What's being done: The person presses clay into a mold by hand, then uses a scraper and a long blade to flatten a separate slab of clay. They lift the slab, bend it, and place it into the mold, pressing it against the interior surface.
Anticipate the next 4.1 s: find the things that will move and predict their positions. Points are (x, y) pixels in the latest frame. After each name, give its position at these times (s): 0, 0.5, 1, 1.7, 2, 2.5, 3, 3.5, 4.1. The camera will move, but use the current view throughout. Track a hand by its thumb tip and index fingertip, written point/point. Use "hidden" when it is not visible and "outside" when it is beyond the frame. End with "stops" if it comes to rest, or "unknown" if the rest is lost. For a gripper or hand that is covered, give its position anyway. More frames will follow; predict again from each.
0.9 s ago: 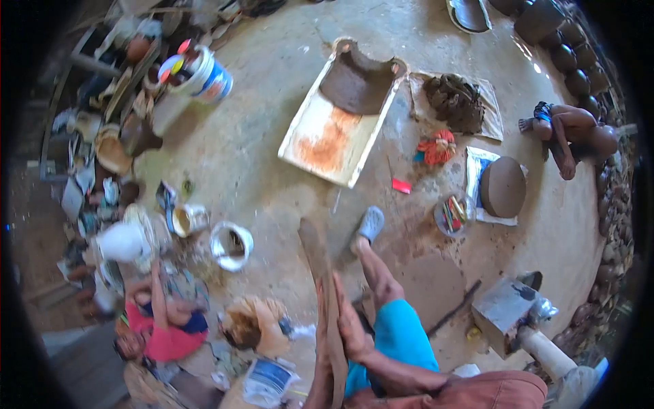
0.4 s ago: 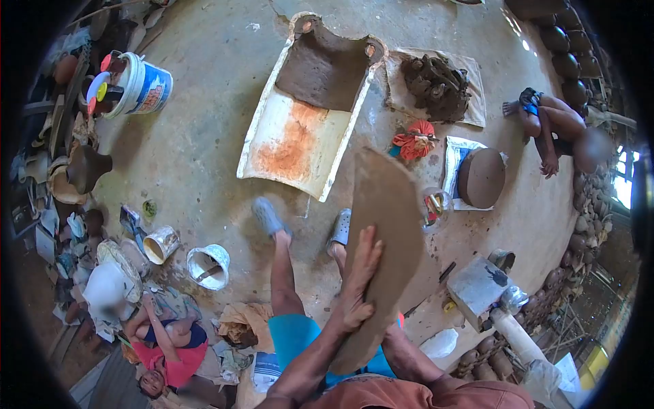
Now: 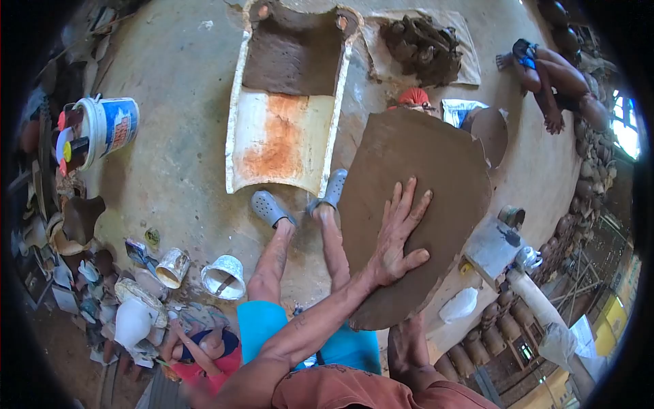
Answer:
large flat brown clay slab: (412, 210) (390, 167) (329, 151) (263, 134) (276, 143) (281, 142) (280, 136) (281, 133) (280, 130)
left hand: (431, 257)/(426, 189) (406, 203)/(396, 154) (326, 193)/(337, 142) (223, 161)/(244, 149) (233, 160)/(251, 152) (231, 147)/(245, 143) (249, 155)/(237, 140) (249, 154)/(245, 134) (243, 150)/(242, 128)

